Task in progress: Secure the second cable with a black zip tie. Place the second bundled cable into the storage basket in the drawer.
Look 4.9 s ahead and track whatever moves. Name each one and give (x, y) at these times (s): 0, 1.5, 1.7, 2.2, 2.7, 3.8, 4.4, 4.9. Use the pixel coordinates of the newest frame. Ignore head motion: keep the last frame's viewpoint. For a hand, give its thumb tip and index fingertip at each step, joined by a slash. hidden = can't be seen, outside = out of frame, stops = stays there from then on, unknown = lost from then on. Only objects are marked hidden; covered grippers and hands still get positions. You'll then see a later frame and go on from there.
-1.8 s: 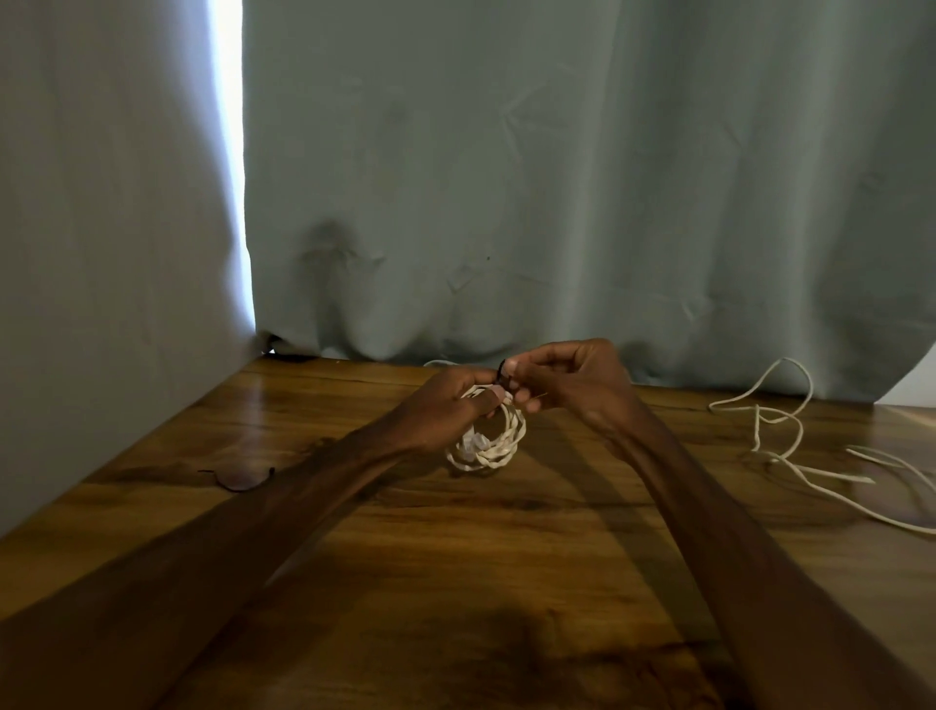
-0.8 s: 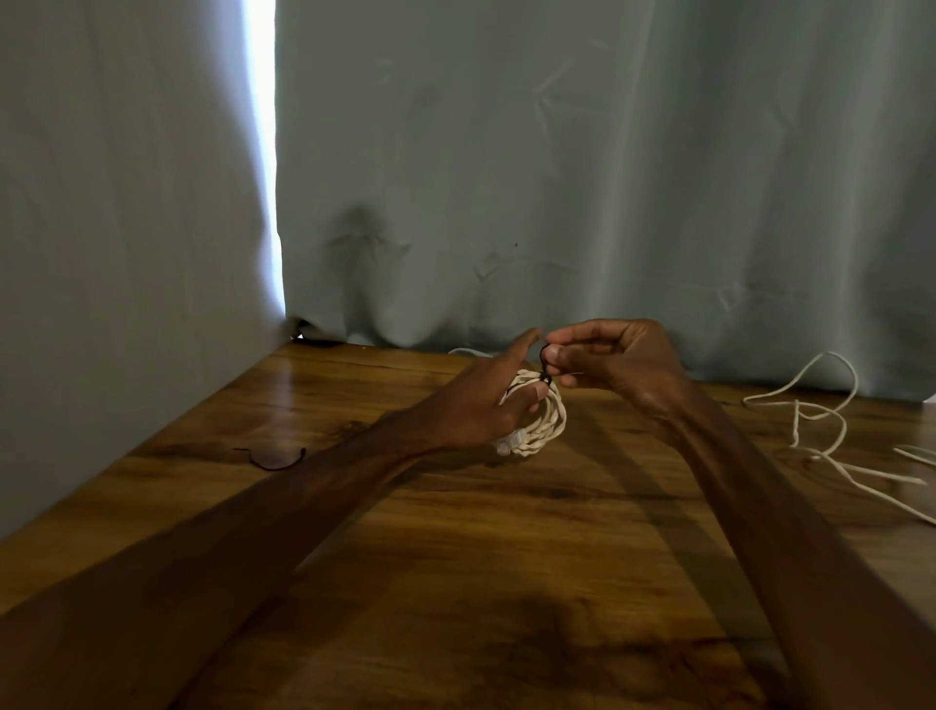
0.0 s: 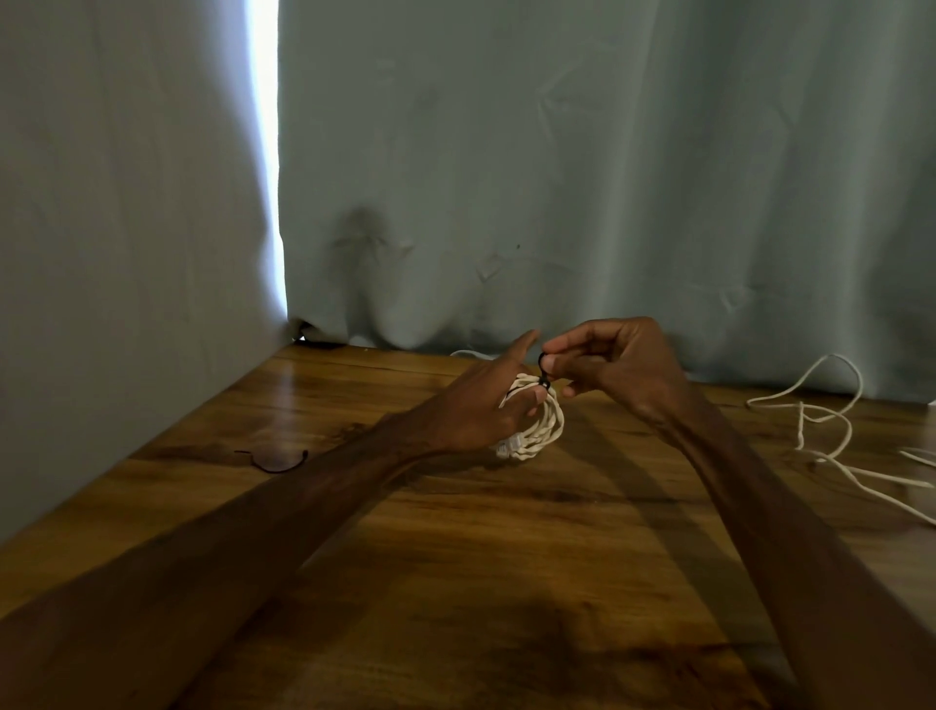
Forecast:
white cable: (531, 419) (526, 428) (526, 424) (515, 407) (535, 418) outside outside outside
black zip tie: (543, 370) (535, 381) (535, 376) (529, 366) (543, 374) outside outside outside
left hand: (543, 387)/(537, 327) (535, 394)/(538, 349) (538, 389)/(543, 363) (532, 386)/(525, 330) (512, 356)/(522, 384) outside outside outside
right hand: (553, 366)/(549, 350) (549, 382)/(545, 367) (548, 376)/(546, 363) (530, 398)/(522, 377) (548, 400)/(553, 394) outside outside outside

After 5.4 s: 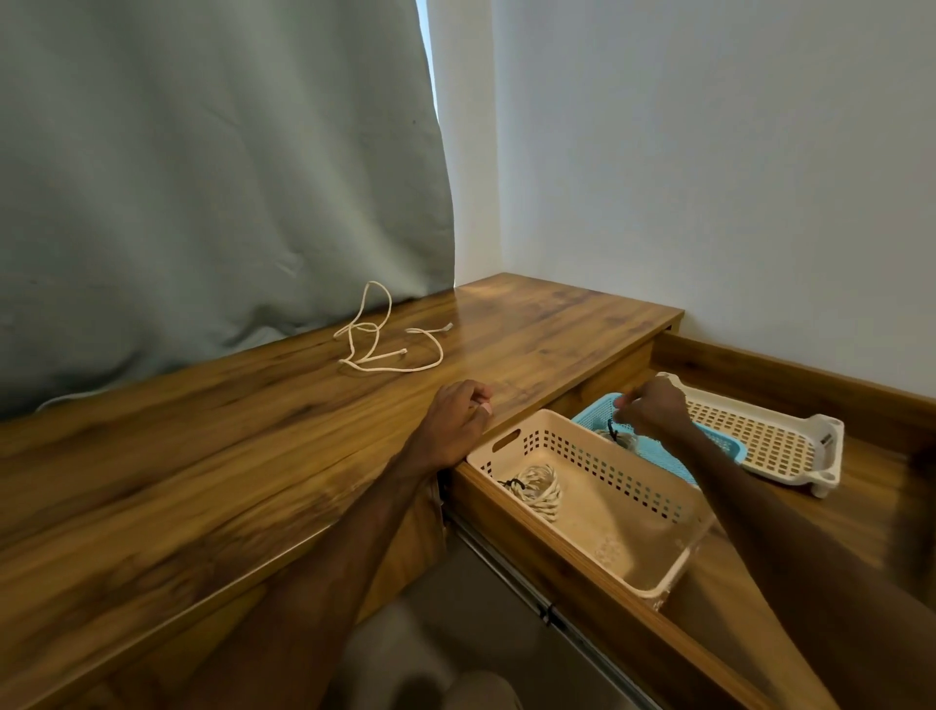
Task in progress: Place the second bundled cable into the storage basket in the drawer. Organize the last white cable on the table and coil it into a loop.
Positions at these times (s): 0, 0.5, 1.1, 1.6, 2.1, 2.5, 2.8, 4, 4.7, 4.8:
white cable: (380, 337) (380, 337) (380, 337) (372, 339) (311, 347) (276, 359) (240, 361) (228, 377) (310, 376) (319, 368)
left hand: (487, 405)/(491, 397) (390, 406)/(392, 391) (277, 407)/(274, 391) (276, 405)/(274, 387) (224, 355)/(206, 311) (173, 375)/(179, 420) (162, 372)/(169, 388) (106, 371)/(137, 369) (136, 373)/(148, 421) (148, 386)/(118, 423)
right hand: (616, 420)/(621, 415) (491, 381)/(484, 377) (389, 358)/(395, 337) (397, 344)/(410, 341) (242, 338)/(239, 350) (204, 341)/(206, 343) (222, 389)/(220, 387) (137, 450)/(144, 464) (148, 398)/(183, 401) (172, 397)/(226, 392)

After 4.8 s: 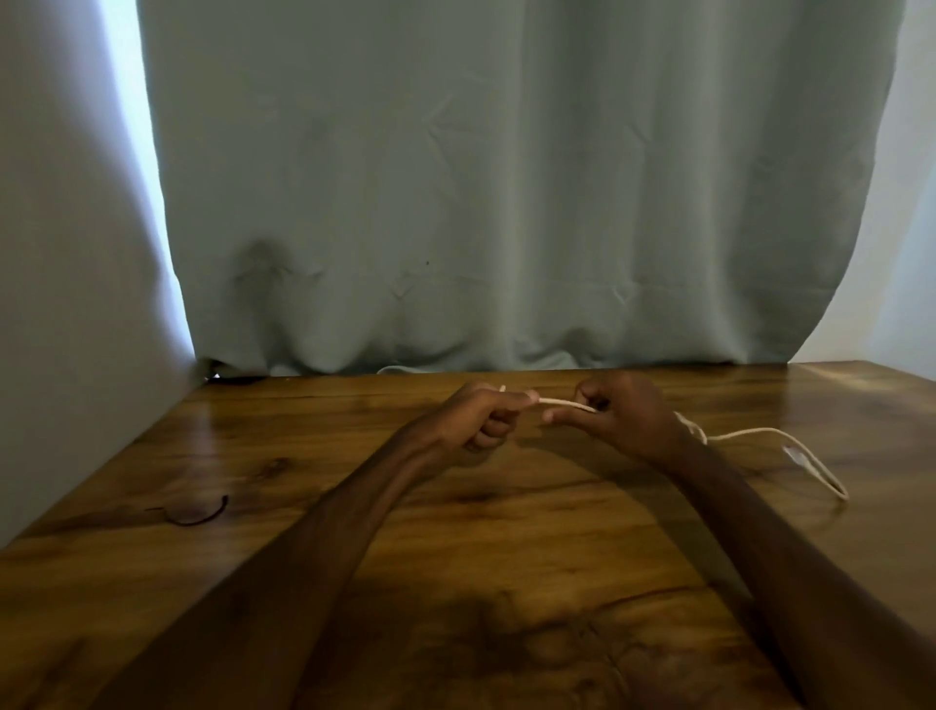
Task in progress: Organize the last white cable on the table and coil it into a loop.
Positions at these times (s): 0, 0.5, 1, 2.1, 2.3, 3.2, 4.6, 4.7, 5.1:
white cable: (687, 426) (649, 399) (621, 399) (548, 410) (523, 406) (524, 441) (554, 409) (557, 404) (557, 428)
left hand: (534, 392)/(513, 425) (472, 361)/(447, 379) (487, 375)/(475, 396) (503, 370)/(516, 357) (465, 361)/(477, 349) (490, 370)/(502, 360) (494, 369)/(471, 406) (504, 379)/(475, 412) (544, 370)/(551, 388)
right hand: (548, 410)/(590, 422) (553, 416)/(579, 428) (521, 398)/(526, 417) (491, 428)/(500, 451) (499, 406)/(487, 418) (512, 406)/(500, 435) (572, 342)/(545, 346) (581, 338)/(556, 348) (563, 376)/(553, 386)

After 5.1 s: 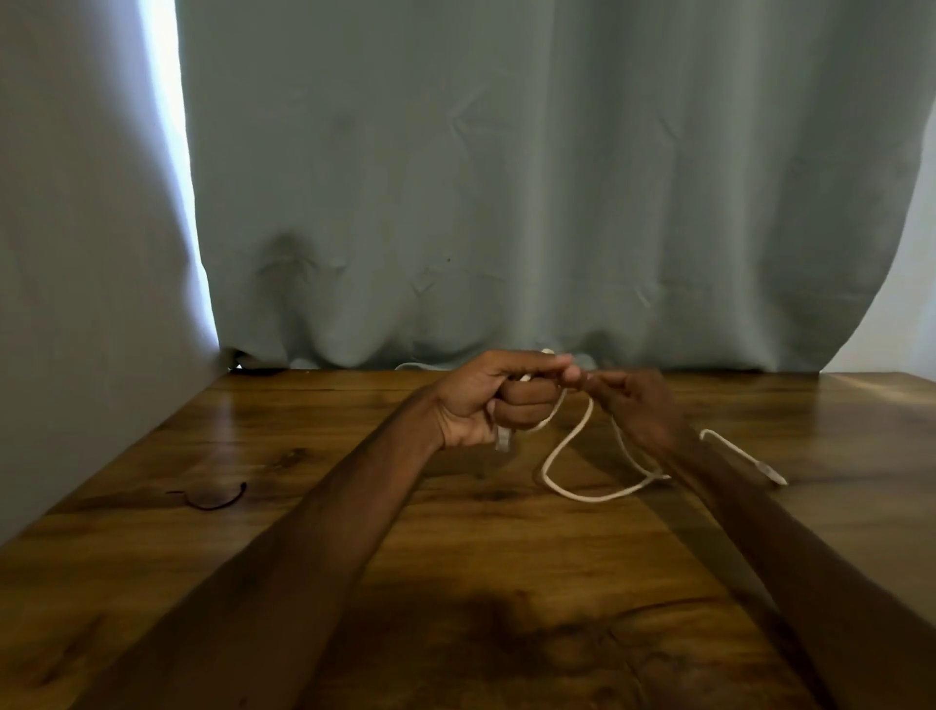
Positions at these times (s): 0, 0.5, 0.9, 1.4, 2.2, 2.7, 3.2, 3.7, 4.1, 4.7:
white cable: (578, 427) (521, 458) (518, 441) (513, 414) (522, 416) (496, 415) (482, 391) (489, 416) (507, 396) (559, 396)
left hand: (567, 366)/(575, 384) (483, 341)/(496, 334) (471, 376)/(471, 359) (489, 374)/(497, 400) (558, 365)/(583, 355) (508, 363)/(516, 351) (498, 356)/(500, 335) (471, 367)/(490, 370) (513, 364)/(528, 363) (592, 360)/(582, 403)
right hand: (585, 375)/(574, 385) (502, 441)/(499, 437) (505, 435)/(511, 451) (568, 364)/(551, 366) (544, 429)/(535, 408) (505, 429)/(511, 435) (551, 368)/(547, 396) (520, 420)/(519, 453) (539, 395)/(524, 419) (603, 340)/(588, 346)

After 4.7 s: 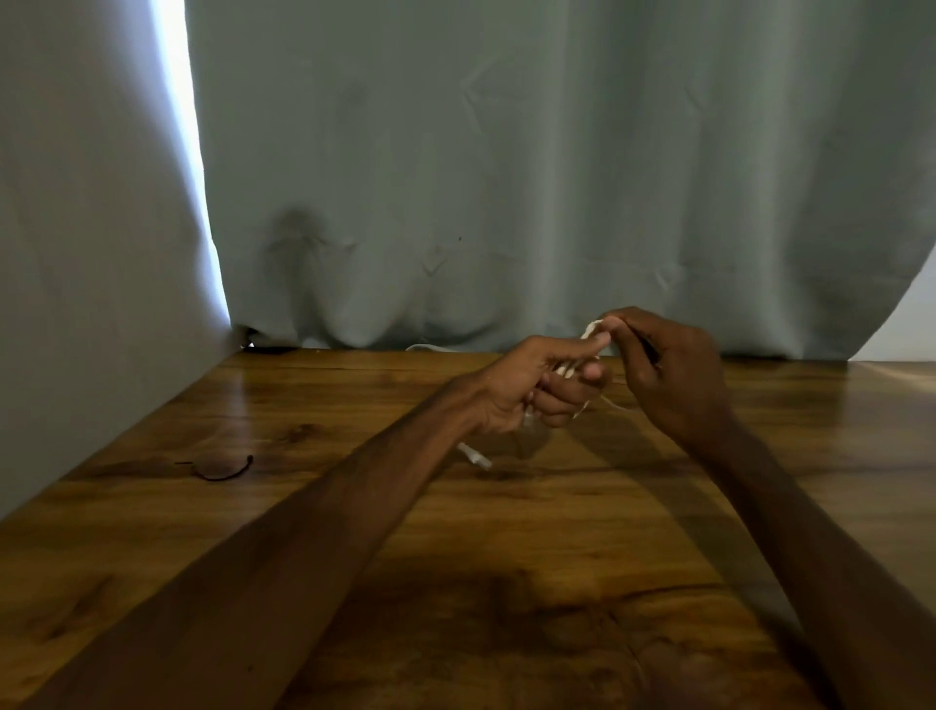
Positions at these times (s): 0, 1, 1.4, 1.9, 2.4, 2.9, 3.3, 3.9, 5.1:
white cable: (567, 373) (486, 343) (462, 335) (471, 329) (563, 377) (534, 378) (486, 368) (486, 362) (503, 346)
left hand: (603, 337)/(591, 380) (495, 311)/(507, 297) (464, 304)/(474, 296) (488, 319)/(506, 333) (577, 322)/(601, 422) (570, 338)/(599, 359) (495, 329)/(506, 332) (500, 350)/(508, 377) (522, 330)/(542, 362)
right hand: (615, 316)/(599, 323) (531, 364)/(528, 396) (557, 348)/(536, 363) (538, 370)/(512, 381) (601, 327)/(589, 336) (539, 412)/(516, 408) (503, 418)/(504, 443) (554, 357)/(541, 382) (513, 447)/(512, 458)

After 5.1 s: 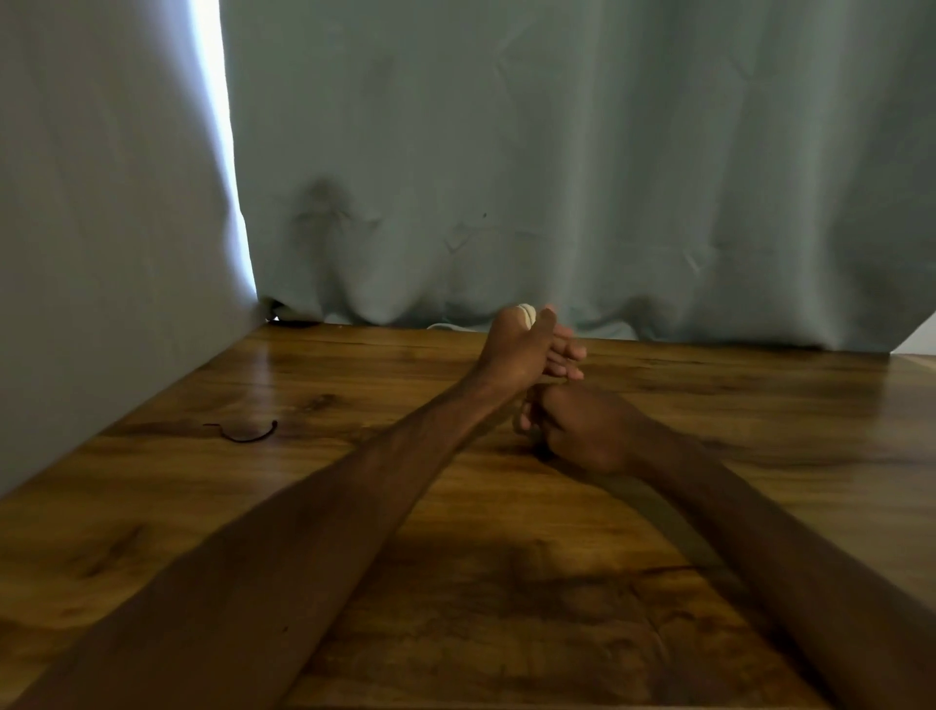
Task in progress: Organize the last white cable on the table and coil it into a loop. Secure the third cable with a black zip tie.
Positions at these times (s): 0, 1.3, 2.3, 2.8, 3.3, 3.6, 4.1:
white cable: (526, 322) (554, 377) (565, 364) (417, 327) (264, 307) (274, 318) (388, 342)
black zip tie: (247, 439) (247, 439) (247, 439) (247, 439) (248, 428) (323, 421) (424, 354)
left hand: (546, 306)/(566, 340) (574, 304)/(586, 379) (562, 311)/(577, 348) (402, 290)/(409, 315) (243, 282)/(250, 302) (252, 293)/(257, 312) (373, 309)/(384, 328)
right hand: (533, 424)/(532, 435) (559, 343)/(549, 355) (575, 314)/(565, 338) (441, 283)/(425, 300) (227, 411)/(225, 414) (315, 419)/(311, 423) (440, 354)/(427, 348)

